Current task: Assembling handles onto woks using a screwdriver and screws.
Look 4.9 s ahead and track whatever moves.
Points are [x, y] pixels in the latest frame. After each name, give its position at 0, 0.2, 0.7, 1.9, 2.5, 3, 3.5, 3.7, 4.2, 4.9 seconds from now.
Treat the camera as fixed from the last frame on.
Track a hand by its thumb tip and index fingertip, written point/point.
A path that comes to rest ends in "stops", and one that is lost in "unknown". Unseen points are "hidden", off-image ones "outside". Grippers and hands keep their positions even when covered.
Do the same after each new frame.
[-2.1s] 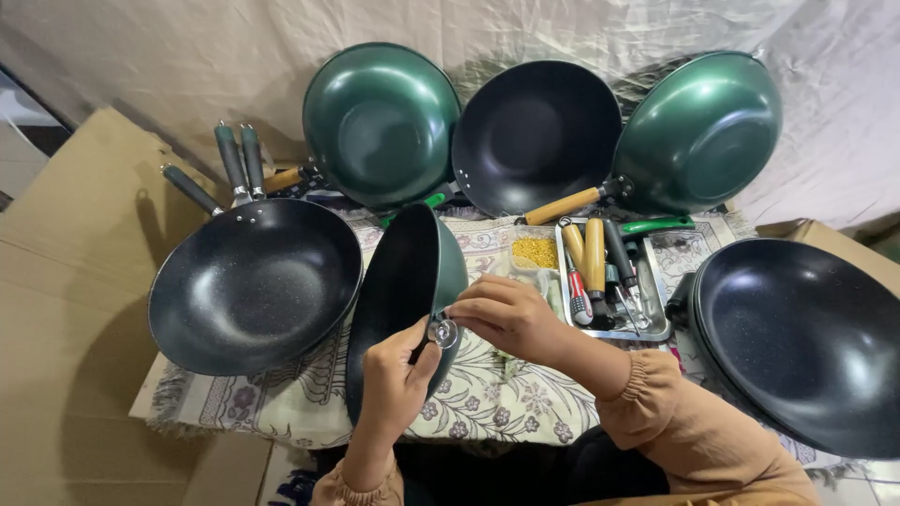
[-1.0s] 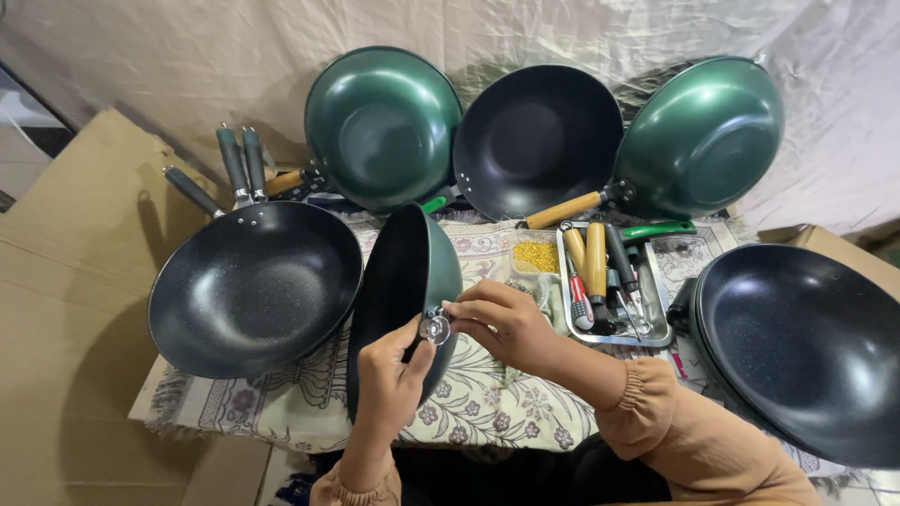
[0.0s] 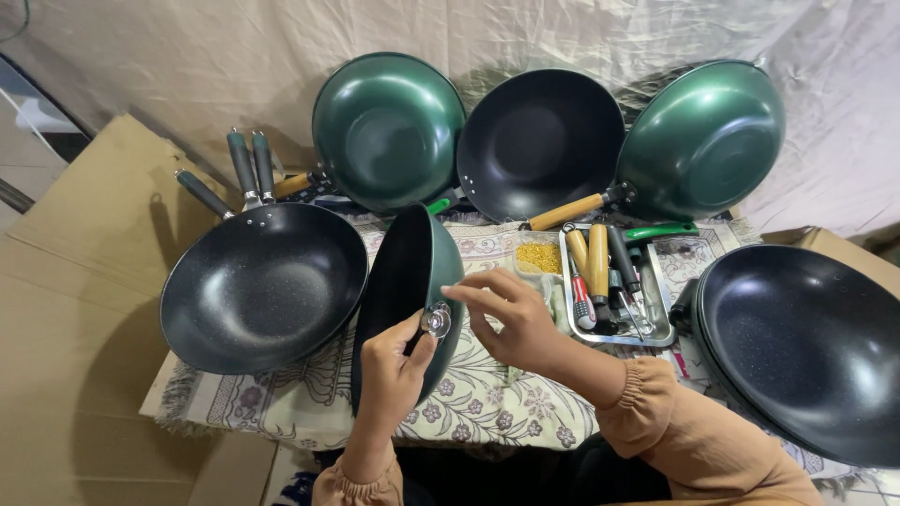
round metal handle bracket: [437, 320] [437, 321] [441, 324] [449, 320] [452, 315] [444, 305] [456, 296] [456, 294] [460, 294] [459, 301]
left hand: [439, 334]/[437, 304] [440, 333]/[436, 303] [442, 336]/[440, 307] [453, 332]/[443, 305] [453, 331]/[446, 298] [443, 324]/[439, 290] [439, 341]/[442, 292] [442, 334]/[442, 291] [440, 336]/[405, 260] [441, 342]/[407, 262]
right hand: [476, 312]/[445, 291] [477, 313]/[457, 308] [469, 312]/[454, 304] [469, 321]/[456, 303] [464, 319]/[458, 300] [454, 324]/[453, 310] [457, 316]/[469, 317] [455, 307]/[468, 309] [451, 298]/[441, 277] [454, 294]/[440, 291]

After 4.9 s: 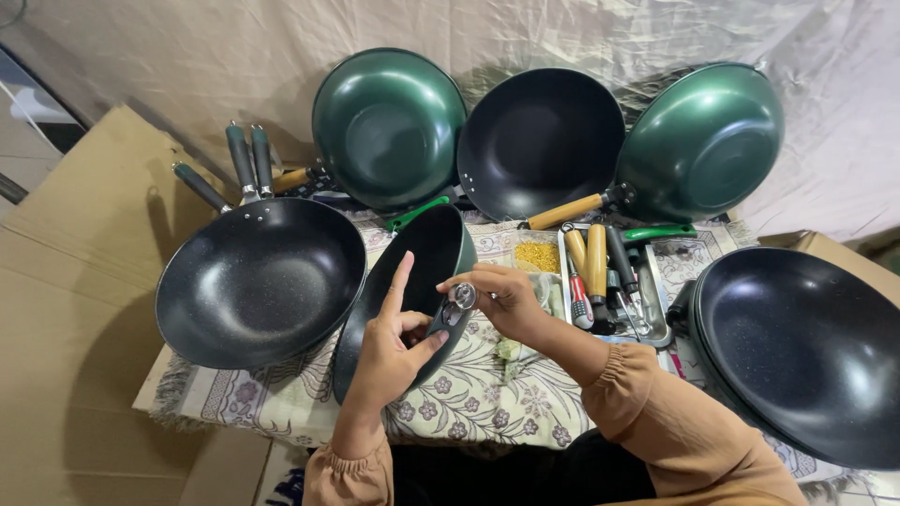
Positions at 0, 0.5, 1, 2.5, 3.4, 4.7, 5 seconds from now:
round metal handle bracket: [461, 297] [460, 299] [458, 300] [451, 281] [458, 291] stops
left hand: [442, 337]/[409, 257] [441, 340]/[410, 259] [441, 342]/[413, 259] [418, 319]/[410, 321] [419, 326]/[415, 332] stops
right hand: [456, 289]/[442, 286] [456, 290]/[440, 288] [458, 288]/[442, 288] [506, 288]/[500, 285] [519, 304]/[510, 305] [460, 237]/[457, 227] [430, 279]/[425, 280]

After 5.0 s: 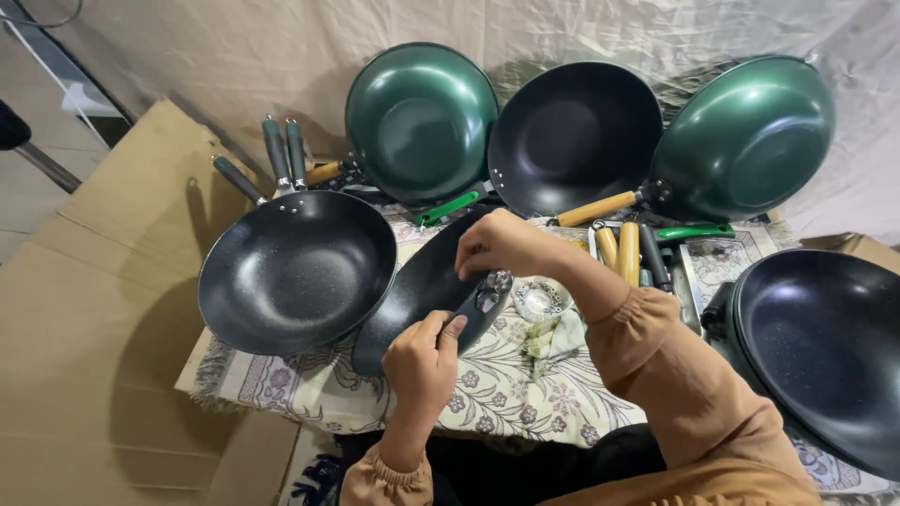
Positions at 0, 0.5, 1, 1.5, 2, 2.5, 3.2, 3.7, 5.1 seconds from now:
round metal handle bracket: [495, 287] [496, 288] [494, 288] [496, 289] [497, 291] [496, 290] [496, 294] [496, 293] [515, 289]
left hand: [456, 322]/[451, 324] [457, 322]/[450, 329] [457, 323]/[452, 327] [458, 323]/[451, 326] [459, 325]/[452, 327] [457, 326]/[452, 324] [454, 326]/[449, 328] [455, 327]/[450, 329] [488, 317]/[491, 308]
right hand: [467, 271]/[462, 271] [474, 294]/[464, 305] [472, 297]/[470, 304] [470, 298]/[470, 303] [477, 297]/[473, 300] [471, 297]/[467, 306] [470, 301]/[472, 305] [476, 287]/[474, 299] [509, 297]/[497, 301]

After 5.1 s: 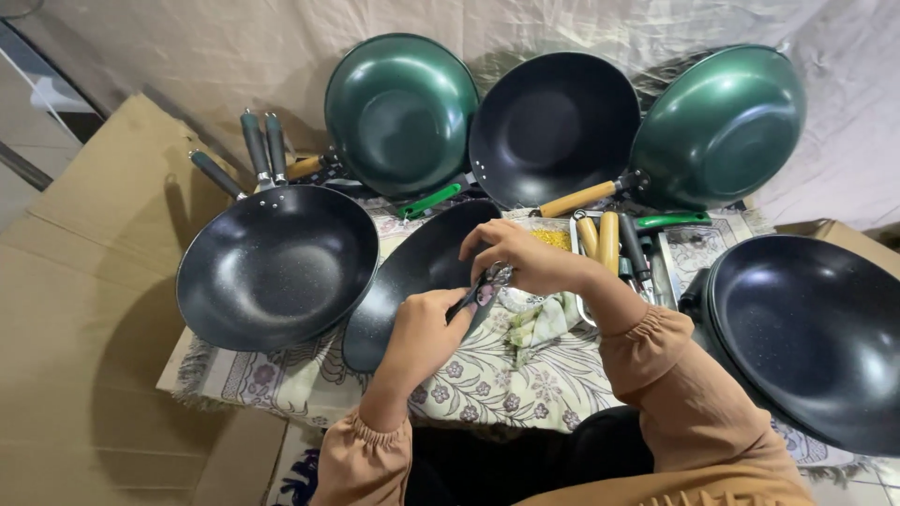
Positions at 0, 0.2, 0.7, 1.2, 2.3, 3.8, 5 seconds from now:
round metal handle bracket: [496, 277] [497, 276] [484, 277] [493, 284] [497, 290] [496, 289] [492, 255]
left hand: [470, 306]/[473, 296] [471, 308]/[477, 312] [467, 300]/[473, 302] [475, 314]/[477, 309] [477, 319]/[478, 317] [475, 319]/[476, 314] [478, 281]/[480, 290]
right hand: [492, 285]/[479, 289] [487, 288]/[480, 288] [507, 236]/[502, 202] [529, 273]/[526, 274] [527, 277]/[509, 282] [519, 252]/[516, 245] [483, 277]/[496, 276]

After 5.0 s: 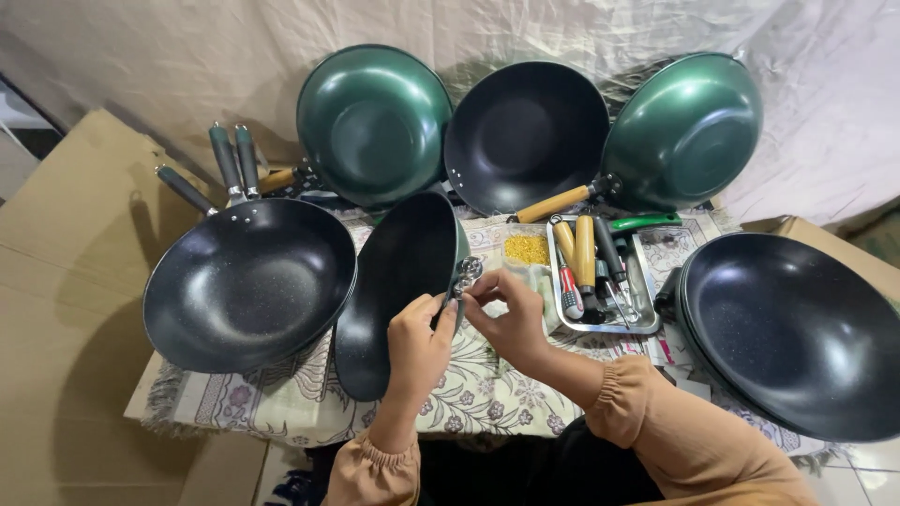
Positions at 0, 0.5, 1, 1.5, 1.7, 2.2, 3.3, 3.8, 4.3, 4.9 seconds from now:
left hand: [454, 299]/[458, 306] [452, 297]/[451, 322] [451, 297]/[451, 326] [454, 303]/[448, 336] [454, 302]/[451, 332] stops

